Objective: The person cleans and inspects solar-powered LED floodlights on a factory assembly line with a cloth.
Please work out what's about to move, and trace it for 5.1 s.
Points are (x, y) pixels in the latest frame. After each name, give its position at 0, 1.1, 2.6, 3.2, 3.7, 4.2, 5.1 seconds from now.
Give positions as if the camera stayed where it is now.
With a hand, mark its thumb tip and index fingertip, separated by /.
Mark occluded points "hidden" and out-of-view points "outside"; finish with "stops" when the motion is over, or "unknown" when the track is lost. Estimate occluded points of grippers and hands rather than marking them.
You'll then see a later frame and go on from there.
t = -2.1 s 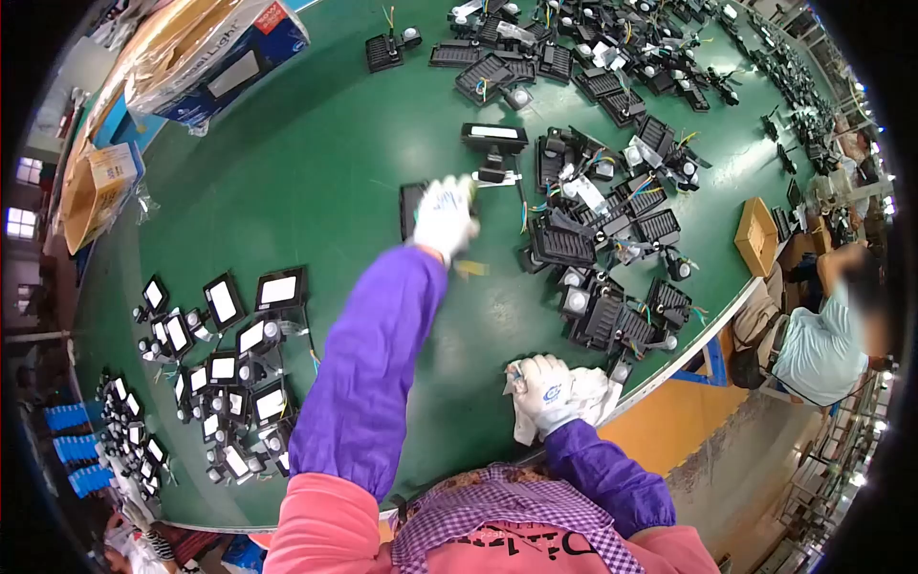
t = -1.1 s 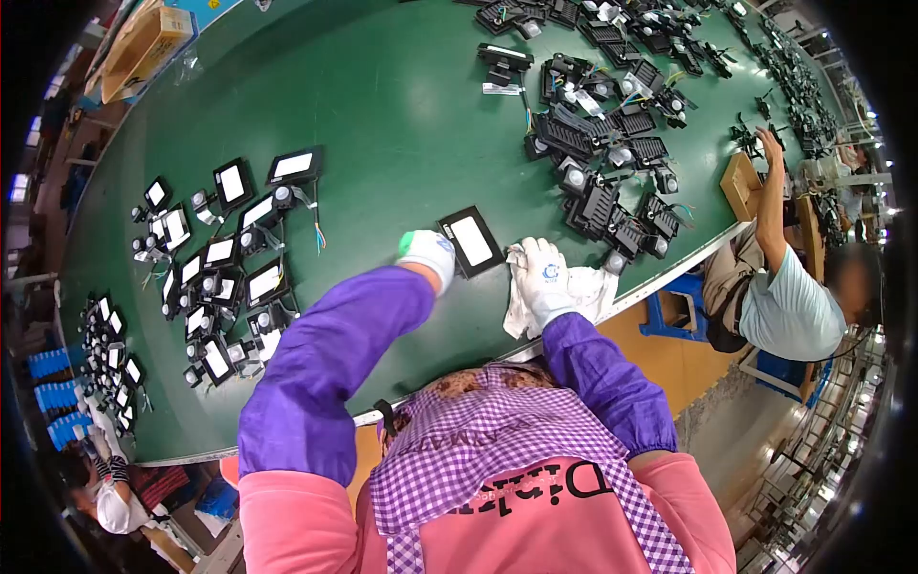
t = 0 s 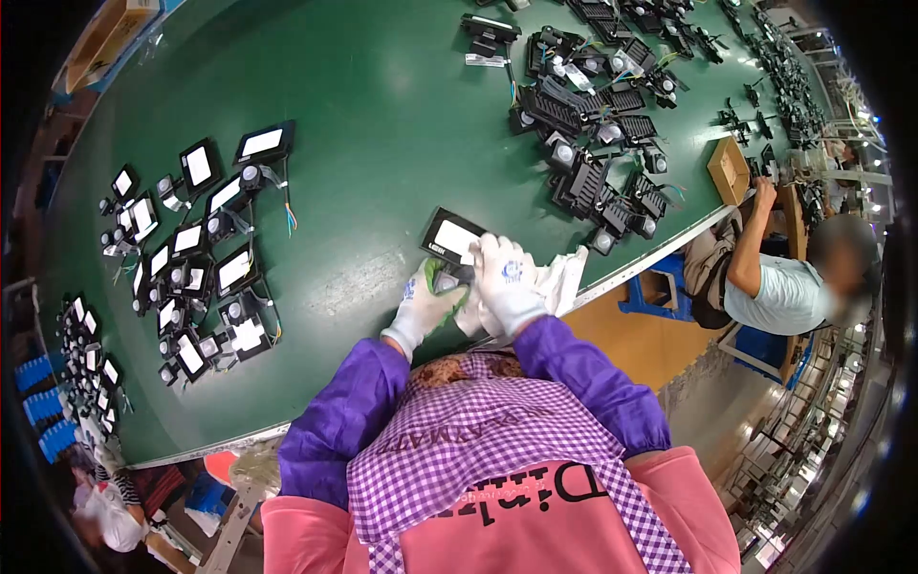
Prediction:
white cleaning cloth: (542, 287) (504, 246) (521, 261) (542, 275) (515, 233) (543, 287) (557, 292)
black LED floodlight with sensor: (455, 240) (439, 246) (448, 233) (462, 239) (440, 259) (468, 240) (286, 255)
left hand: (464, 288)/(447, 263) (458, 285)/(434, 235) (458, 281)/(436, 228) (454, 281)/(433, 228) (452, 280)/(437, 238) (457, 282)/(437, 227) (553, 191)/(557, 183)
right hand: (473, 255)/(484, 249) (438, 225)/(447, 219) (451, 229)/(464, 222) (492, 236)/(499, 232) (427, 241)/(429, 233) (486, 265)/(494, 259) (533, 264)/(534, 263)

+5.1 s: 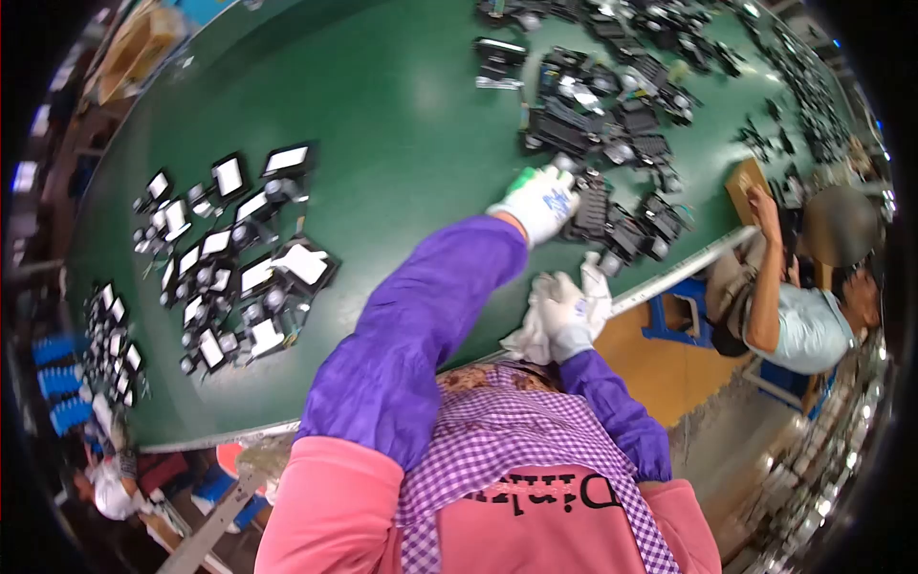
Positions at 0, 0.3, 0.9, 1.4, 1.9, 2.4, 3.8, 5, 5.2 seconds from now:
white cleaning cloth: (562, 313) (535, 313) (544, 290) (536, 296) (540, 283) (522, 315) (499, 258) (500, 243) (531, 287)
black LED floodlight with sensor: (588, 210) (524, 242) (497, 249) (430, 239) (457, 262) (460, 262) (444, 263) (450, 264) (461, 260)
left hand: (557, 212)/(562, 204) (505, 286)/(509, 257) (490, 330)/(502, 297) (400, 250)/(380, 246) (454, 304)/(446, 286) (463, 299)/(453, 284) (463, 301)/(442, 268) (462, 304)/(444, 264) (460, 297)/(439, 260)
right hand: (540, 284)/(541, 284) (551, 262)/(554, 261) (536, 229)/(538, 237) (511, 244)/(525, 251) (496, 262)/(507, 234) (474, 291)/(486, 284) (431, 262)/(439, 249) (431, 218)/(444, 214) (483, 250)/(491, 249)

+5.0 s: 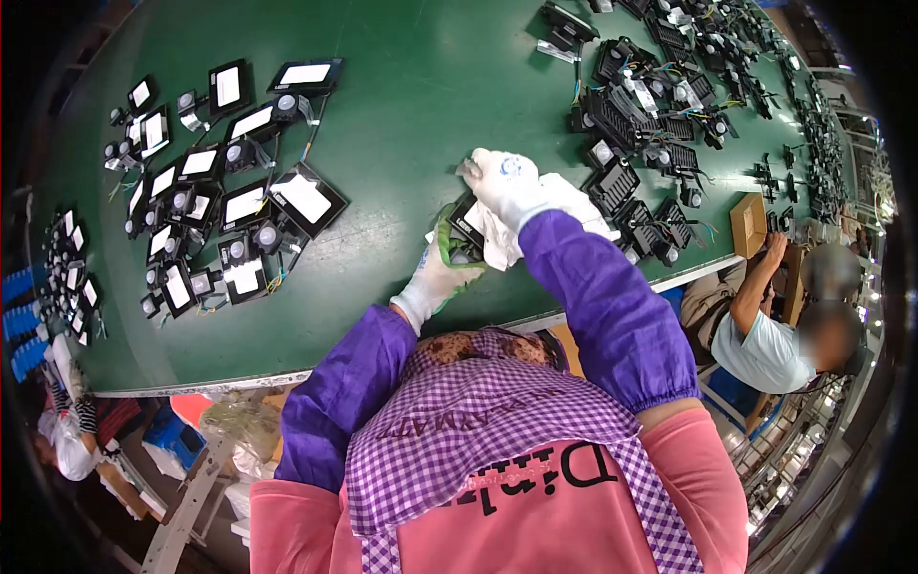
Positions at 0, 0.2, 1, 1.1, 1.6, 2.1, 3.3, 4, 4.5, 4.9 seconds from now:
white cleaning cloth: (534, 215) (556, 267) (581, 300) (583, 296) (589, 293) (576, 259) (570, 282) (545, 299) (544, 242) (522, 247)
black LED floodlight with sensor: (473, 225) (487, 224) (361, 163) (357, 160) (336, 149) stops
black LED floodlight with sensor: (612, 185) (612, 185) (612, 185) (612, 185) (603, 191) (520, 212) (475, 227) (491, 230) (481, 230) (469, 240)
left hand: (484, 272)/(466, 224) (484, 265)/(464, 220) (364, 197)/(324, 153) (429, 166)/(402, 97) (575, 207)/(589, 191) (501, 288)/(520, 251) (449, 265)/(421, 234) (486, 275)/(462, 230) stops
right hand: (465, 173)/(478, 171) (515, 219)/(520, 219) (553, 266)/(561, 272) (549, 266)/(556, 273) (555, 266)/(561, 274) (543, 202)/(552, 201) (535, 243)/(543, 233) (503, 275)/(516, 268) (483, 181)/(493, 185) (470, 239)/(474, 212)

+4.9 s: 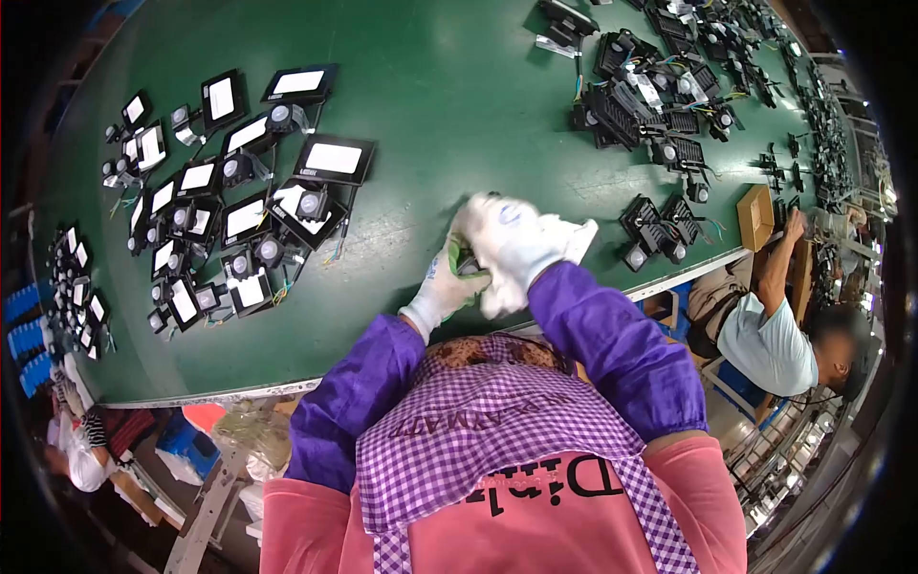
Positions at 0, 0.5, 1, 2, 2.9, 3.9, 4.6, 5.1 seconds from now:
white cleaning cloth: (528, 251) (543, 241) (573, 278) (583, 295) (613, 349) (624, 281) (605, 296) (578, 302)
black LED floodlight with sensor: (473, 244) (476, 243) (503, 232) (475, 200) (397, 126) stops
black LED floodlight with sensor: (644, 225) (644, 225) (644, 225) (644, 225) (620, 231) (535, 223) (492, 230) (500, 239)
left hand: (488, 278)/(469, 229) (494, 271)/(469, 213) (501, 282)/(474, 219) (467, 241)/(440, 196) (602, 269)/(614, 247) (542, 299)/(550, 257) (474, 259)/(453, 229) (497, 281)/(493, 263)
right hand: (475, 245)/(478, 216) (478, 223)/(481, 210) (509, 281)/(518, 276) (553, 243)/(560, 248) (599, 307)/(596, 307) (590, 220)/(592, 220) (569, 257)/(572, 248) (537, 279)/(541, 266)

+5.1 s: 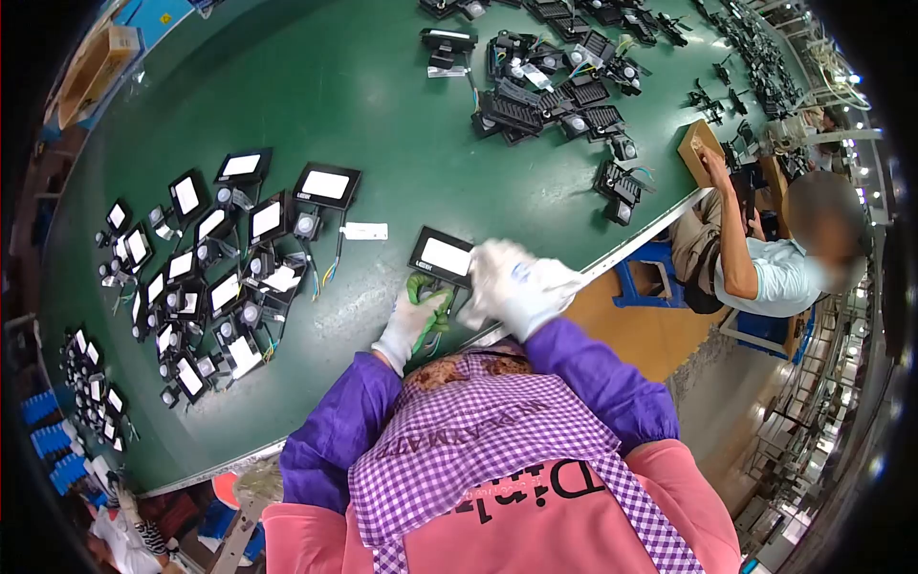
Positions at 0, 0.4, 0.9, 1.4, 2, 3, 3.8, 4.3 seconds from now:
white cleaning cloth: (519, 287) (503, 290) (500, 280) (493, 263) (490, 249) (521, 271) (531, 248) (531, 248)
left hand: (446, 293)/(440, 279) (450, 294)/(438, 281) (447, 292)/(423, 251) (448, 294)/(424, 249) (450, 294)/(432, 262) (445, 291)/(429, 251) (416, 291)/(414, 245) (420, 289)/(418, 244)
right hand: (479, 279)/(481, 267) (469, 249)/(479, 250) (465, 239)/(474, 238) (447, 239)/(453, 231) (437, 229)/(441, 226) (461, 291)/(460, 284) (423, 239)/(438, 255) (408, 237)/(426, 245)

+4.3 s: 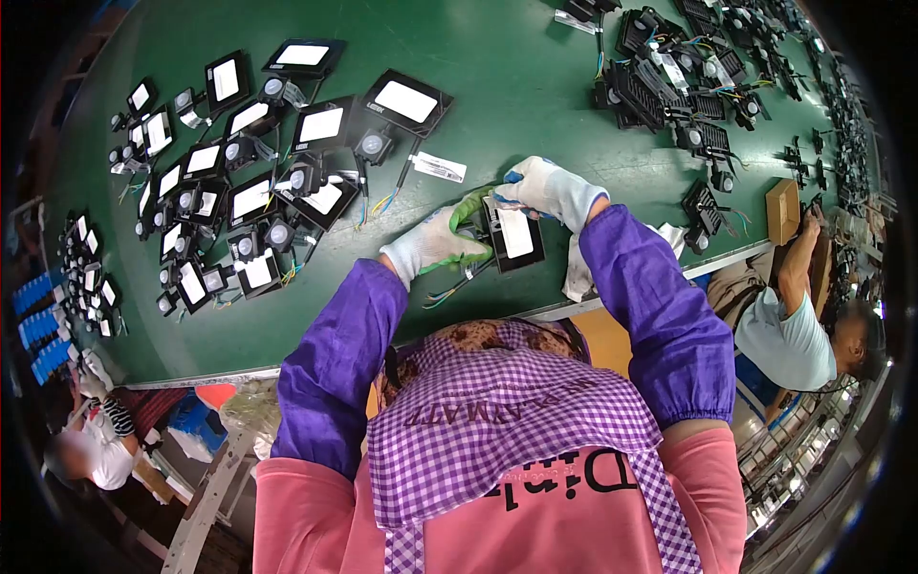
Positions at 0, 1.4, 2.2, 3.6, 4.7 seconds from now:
white cleaning cloth: (617, 258) (624, 261) (588, 256) (662, 265) (629, 277)
black LED floodlight with sensor: (512, 231) (515, 229) (520, 222) (311, 191) (311, 191)
black LED floodlight with sensor: (635, 93) (635, 93) (635, 93) (636, 99) (578, 145)
left hand: (489, 256)/(497, 202) (492, 260)/(495, 200) (500, 253)/(504, 197) (622, 123)/(605, 68) (557, 153)/(568, 124)
right hand: (492, 193)/(509, 208) (570, 228)/(582, 216) (511, 262)/(512, 249) (591, 239)/(614, 225) (541, 270)/(552, 260)

